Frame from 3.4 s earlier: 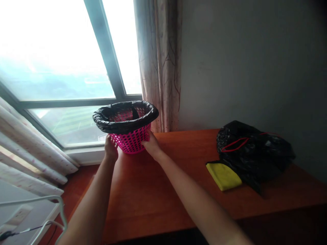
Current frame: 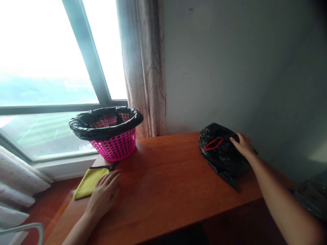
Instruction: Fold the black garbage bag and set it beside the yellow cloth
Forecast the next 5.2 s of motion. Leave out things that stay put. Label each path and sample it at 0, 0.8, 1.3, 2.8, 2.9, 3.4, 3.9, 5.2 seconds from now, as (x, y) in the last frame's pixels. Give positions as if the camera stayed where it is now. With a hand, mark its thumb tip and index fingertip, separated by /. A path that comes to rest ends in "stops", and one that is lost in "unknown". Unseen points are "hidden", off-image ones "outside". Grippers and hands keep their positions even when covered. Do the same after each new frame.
black garbage bag with red drawstring: (225, 151) (174, 159) (174, 165) (177, 165) (177, 164) (176, 164) (176, 165) (176, 162)
left hand: (118, 184)/(123, 175) (171, 206)/(181, 195) (174, 156)/(176, 151) (173, 167)/(177, 164) (173, 168)/(176, 165) (170, 169)/(177, 168) (167, 162)/(168, 165) (177, 176)/(178, 177)
right hand: (231, 138)/(234, 135) (193, 166)/(188, 154) (190, 161)/(187, 152) (182, 164)/(180, 166) (184, 165)/(181, 167) (189, 171)/(188, 173) (190, 168)/(189, 169) (190, 174)/(184, 175)

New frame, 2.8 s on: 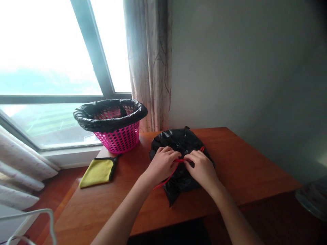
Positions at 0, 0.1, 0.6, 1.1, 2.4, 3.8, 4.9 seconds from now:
black garbage bag with red drawstring: (181, 160) (182, 159) (181, 159) (181, 160) (181, 157) (182, 161) (188, 163)
left hand: (178, 162)/(181, 159) (178, 163)/(181, 160) (175, 164)/(182, 163) (172, 157)/(173, 159) (182, 171)/(182, 172) (170, 165)/(171, 147) (163, 162)/(168, 152)
right hand: (187, 160)/(185, 162) (188, 161)/(186, 162) (194, 167)/(193, 168) (195, 164)/(194, 165) (195, 169)/(188, 170) (196, 168)/(197, 150) (222, 160)/(216, 150)

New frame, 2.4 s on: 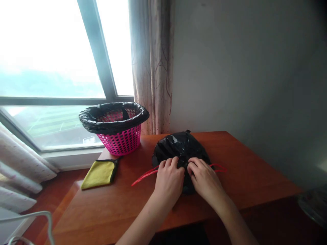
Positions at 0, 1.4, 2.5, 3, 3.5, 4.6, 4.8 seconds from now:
black garbage bag with red drawstring: (181, 160) (182, 164) (189, 166) (186, 163) (180, 168) stops
left hand: (182, 174)/(183, 174) (171, 168)/(172, 150) (164, 165)/(169, 155) (186, 178)/(186, 174) (181, 192)/(181, 191) (172, 163)/(178, 154) (169, 162)/(172, 152)
right hand: (195, 172)/(189, 173) (197, 171)/(197, 153) (222, 163)/(216, 154) (183, 143)/(180, 135) (171, 139)/(171, 138) (196, 152)/(188, 144) (201, 154)/(193, 146)

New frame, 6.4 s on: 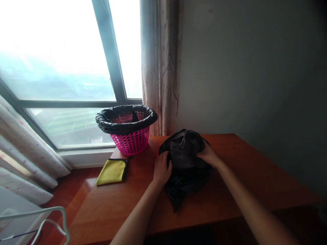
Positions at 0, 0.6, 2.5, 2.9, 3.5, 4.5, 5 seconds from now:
black garbage bag with red drawstring: (185, 174) (186, 171) (181, 162) (181, 162) (181, 162) (181, 162) (183, 157)
dark gray fabric bundle: (185, 148) (177, 153) (128, 88) hidden hidden (128, 123) (128, 123)
left hand: (169, 161)/(170, 152) (171, 165)/(173, 161) (132, 134)/(133, 129) (126, 131)/(125, 127) (126, 130)/(125, 126) (144, 150)/(147, 143) (159, 159)/(159, 154)
right hand: (190, 153)/(193, 136) (181, 167)/(182, 145) (132, 93)/(135, 89) unknown

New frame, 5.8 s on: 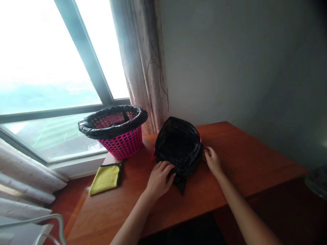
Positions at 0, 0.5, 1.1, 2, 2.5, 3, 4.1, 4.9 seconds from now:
black garbage bag with red drawstring: (178, 150) (178, 149) (179, 150) (182, 149) (184, 149) (185, 151) (187, 153) (186, 155)
left hand: (173, 173)/(176, 168) (172, 173)/(176, 170) (171, 172)/(174, 170) (170, 157)/(169, 154) (171, 154)/(171, 150) (191, 174)/(189, 165) (187, 170)/(189, 163) (183, 181)/(186, 182)
right hand: (204, 150)/(203, 148) (204, 150)/(203, 148) (204, 150)/(202, 148) (196, 185)/(196, 179) (207, 184)/(205, 172) (210, 185)/(205, 177) (195, 170)/(191, 170) (190, 174)/(187, 177)

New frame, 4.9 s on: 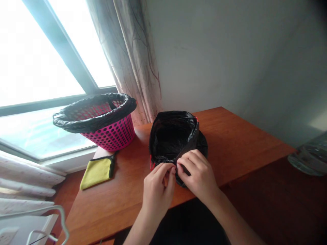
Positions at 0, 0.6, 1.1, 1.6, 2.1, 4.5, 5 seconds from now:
black garbage bag with red drawstring: (177, 144) (176, 144) (177, 142) (171, 142) (173, 133) (187, 155) (191, 161)
left hand: (173, 171)/(178, 171) (169, 162)/(170, 168) (155, 154)/(154, 156) (141, 154)/(141, 157) (133, 153)/(133, 155) (143, 140)/(144, 140) (148, 114)/(150, 120)
right hand: (181, 163)/(178, 166) (183, 172)/(177, 171) (196, 186)/(192, 195) (190, 186)/(191, 190) (226, 139)/(229, 141) unknown

